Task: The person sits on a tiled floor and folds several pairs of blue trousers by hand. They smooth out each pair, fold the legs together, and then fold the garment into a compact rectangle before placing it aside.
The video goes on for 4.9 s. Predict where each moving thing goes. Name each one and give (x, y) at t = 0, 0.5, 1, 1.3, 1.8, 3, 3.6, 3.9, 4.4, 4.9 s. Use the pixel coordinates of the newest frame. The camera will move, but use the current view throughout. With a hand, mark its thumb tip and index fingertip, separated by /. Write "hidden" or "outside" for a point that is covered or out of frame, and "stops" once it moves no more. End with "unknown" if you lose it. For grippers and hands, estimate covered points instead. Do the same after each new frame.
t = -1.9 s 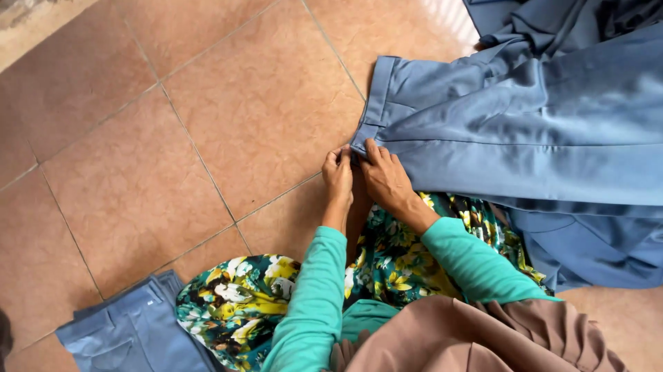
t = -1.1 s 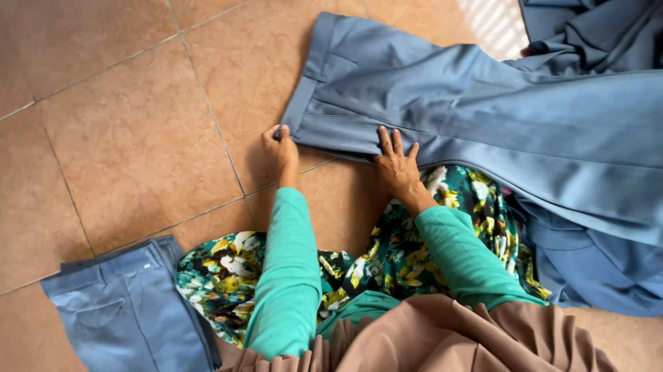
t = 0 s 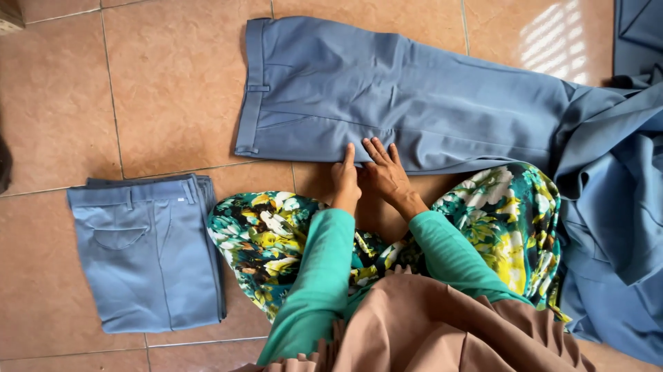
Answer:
blue trousers: (456, 109) (415, 111) (343, 108) (326, 104) (278, 119) (291, 118) (282, 121) (285, 119) (289, 122) (339, 115)
left hand: (350, 138)/(357, 157) (278, 139)/(282, 151) (318, 132)/(321, 150) (274, 131)/(281, 144) (224, 164)/(202, 161) (326, 166)/(326, 162) (331, 176)/(330, 173) (331, 173)/(331, 169) (338, 178)/(332, 170) (388, 160)/(375, 140)
right hand: (368, 169)/(365, 163) (401, 171)/(397, 169) (369, 166)/(366, 163) (404, 163)/(402, 162) (392, 152)/(389, 145) (472, 139)/(483, 139) (485, 143)/(489, 142) (471, 136)/(498, 132) (471, 136)/(488, 128) (551, 110)/(554, 96)

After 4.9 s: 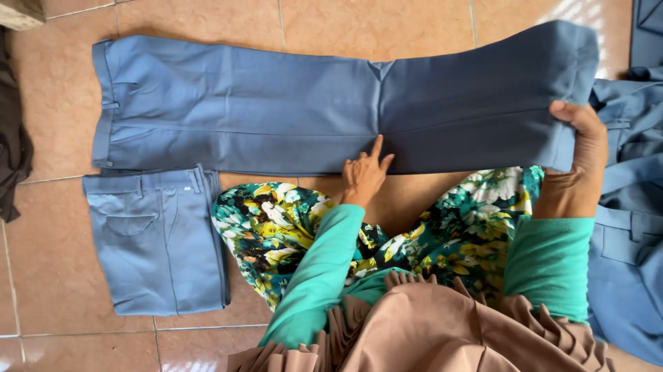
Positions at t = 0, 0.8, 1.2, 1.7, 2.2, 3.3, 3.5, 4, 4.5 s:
blue trousers: (342, 112) (294, 110) (290, 112) (334, 107) (374, 105) (386, 100) (385, 100) (377, 111) (332, 127)
left hand: (391, 156)/(379, 137) (293, 132)/(291, 131) (291, 149)/(281, 131) (334, 150)/(330, 131) (401, 191)/(409, 167) (327, 135)/(315, 133) (320, 138)/(313, 139) (330, 152)/(304, 150) (301, 159)/(294, 156)
right hand: (551, 108)/(556, 94) (357, 116)/(363, 98) (420, 131)/(438, 113) (459, 110)/(464, 79) (423, 55)/(434, 35) (424, 140)/(421, 113) (419, 149)/(421, 120) (411, 153)/(417, 122) (397, 188)/(381, 150)

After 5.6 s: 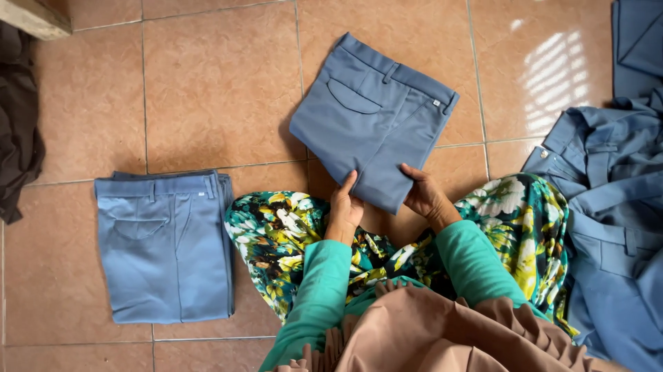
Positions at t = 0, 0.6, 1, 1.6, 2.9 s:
blue trousers: (373, 119) (306, 139) (80, 231) (151, 246) (148, 252)
left hand: (357, 169)/(352, 166) (271, 174)/(262, 164) (95, 293)/(87, 291) (170, 307)/(144, 320) (237, 172)/(215, 161)
right hand: (403, 162)/(392, 166) (366, 97)/(369, 94) (141, 146)/(137, 128) (213, 199)/(221, 173) (248, 169)/(235, 144)

